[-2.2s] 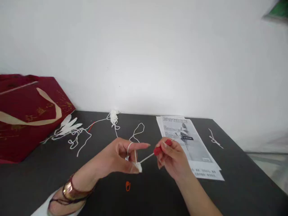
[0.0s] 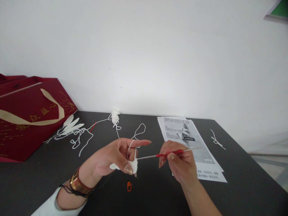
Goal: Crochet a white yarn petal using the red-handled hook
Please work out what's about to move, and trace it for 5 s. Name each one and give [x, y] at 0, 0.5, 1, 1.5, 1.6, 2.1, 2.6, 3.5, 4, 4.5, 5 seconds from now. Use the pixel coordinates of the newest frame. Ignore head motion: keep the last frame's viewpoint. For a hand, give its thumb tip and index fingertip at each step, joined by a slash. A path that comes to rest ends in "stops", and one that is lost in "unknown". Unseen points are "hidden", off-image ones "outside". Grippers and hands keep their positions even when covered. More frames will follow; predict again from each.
red-handled crochet hook: [171, 153] [171, 156] [156, 147] [154, 146] [153, 146] [153, 147] [154, 146] [156, 148] [154, 150] [156, 148] [157, 145]
white crocheted yarn petal: [129, 167] [130, 175] [136, 160] [141, 156] [141, 155] [134, 159] [136, 156] [133, 161] [136, 157] [136, 155] [139, 153]
left hand: [130, 173]/[150, 144] [127, 184]/[150, 156] [140, 162]/[147, 141] [146, 157]/[148, 137] [146, 156]/[147, 136] [148, 152]/[143, 132] [146, 150]/[142, 133] [142, 149]/[140, 134] [147, 150]/[142, 129] [145, 148]/[142, 131] [145, 148]/[142, 130]
right hand: [168, 153]/[164, 154] [170, 156]/[165, 158] [157, 140]/[153, 143] [155, 141]/[150, 143] [154, 141]/[149, 144] [144, 152]/[145, 147] [144, 151]/[148, 146] [144, 153]/[149, 148] [145, 149]/[147, 148] [143, 149]/[148, 147] [155, 143]/[150, 145]

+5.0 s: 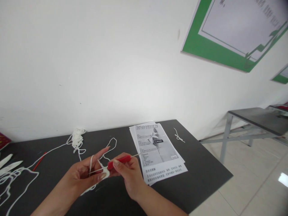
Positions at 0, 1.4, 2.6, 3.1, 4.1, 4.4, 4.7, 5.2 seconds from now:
white crocheted yarn petal: [101, 176] [104, 174] [103, 175] [101, 169] [101, 174] stops
right hand: [115, 161]/[112, 164] [109, 168]/[114, 160] [115, 159]/[114, 159] [115, 159]/[114, 158] [118, 155]/[116, 157] stops

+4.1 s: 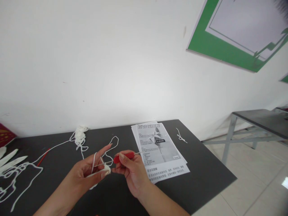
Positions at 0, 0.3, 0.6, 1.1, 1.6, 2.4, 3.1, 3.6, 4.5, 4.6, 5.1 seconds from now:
right hand: [121, 154]/[119, 155] [120, 155]/[119, 156] [120, 155]/[118, 156] [119, 154]/[117, 156] [109, 167]/[112, 160] [110, 165]/[114, 160] [110, 165]/[115, 160] [111, 163]/[116, 159] [114, 160]/[115, 158] [115, 160]/[115, 159] [110, 165]/[113, 160]

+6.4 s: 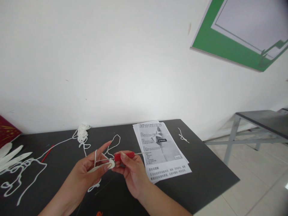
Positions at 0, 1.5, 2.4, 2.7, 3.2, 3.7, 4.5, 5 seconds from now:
red-handled crochet hook: [124, 156] [128, 154] [113, 168] [126, 155] [131, 156] [135, 158] [121, 187] [122, 181]
white crocheted yarn petal: [108, 165] [106, 171] [105, 165] [104, 169] [105, 178] [106, 179] [103, 169] [102, 162]
left hand: [112, 160]/[110, 142] [114, 166]/[115, 147] [110, 160]/[109, 141] [108, 167]/[111, 145] [112, 176]/[118, 153] [113, 176]/[118, 154] [110, 163]/[109, 148] [108, 160]/[101, 142]
right hand: [123, 153]/[119, 155] [128, 147]/[127, 152] [116, 178]/[104, 174] [125, 155]/[122, 156] [131, 150]/[130, 157] [135, 155]/[131, 160] [114, 188]/[108, 185] [116, 177]/[108, 174]

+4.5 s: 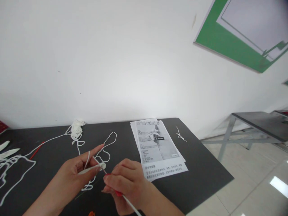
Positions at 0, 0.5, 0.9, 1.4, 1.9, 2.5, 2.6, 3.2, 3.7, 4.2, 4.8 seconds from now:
red-handled crochet hook: [115, 188] [117, 181] [120, 171] [109, 174] [109, 175] [118, 183] [118, 182] [125, 176] [133, 161] [124, 152] [122, 165]
white crocheted yarn petal: [96, 167] [96, 160] [100, 159] [101, 159] [100, 159] [101, 162] [101, 163] [102, 168] [98, 182] [102, 169] [101, 163]
left hand: [104, 162]/[104, 146] [102, 158]/[96, 139] [102, 158]/[97, 139] [101, 158]/[96, 138] [99, 159]/[92, 136] [104, 159]/[102, 140] [105, 160]/[103, 141] [108, 166]/[109, 161] [105, 180]/[114, 157] [106, 167]/[109, 149] [106, 159]/[103, 140]
right hand: [108, 188]/[100, 186] [110, 177]/[101, 173] [112, 168]/[104, 165] [107, 180]/[98, 175] [109, 182]/[99, 175] [113, 180]/[105, 176] [115, 180]/[105, 178] [118, 177]/[110, 177] [130, 159]/[125, 164] [123, 146]/[120, 152] [117, 164]/[112, 160]

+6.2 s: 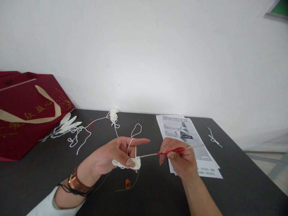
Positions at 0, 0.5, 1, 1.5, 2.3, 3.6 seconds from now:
red-handled crochet hook: [171, 151] [163, 144] [157, 142] [156, 142] [156, 151] [156, 143]
white crocheted yarn petal: [129, 163] [137, 161] [140, 147] [140, 148] [131, 154] [135, 159]
left hand: [133, 166]/[148, 143] [141, 163]/[148, 142] [143, 147]/[145, 129] [145, 148]/[145, 131] [141, 150]/[143, 129] [140, 160]/[148, 137]
right hand: [168, 154]/[164, 153] [163, 139]/[159, 143] [157, 138]/[152, 139] [154, 138]/[150, 140] [151, 151]/[148, 148] [158, 138]/[154, 140]

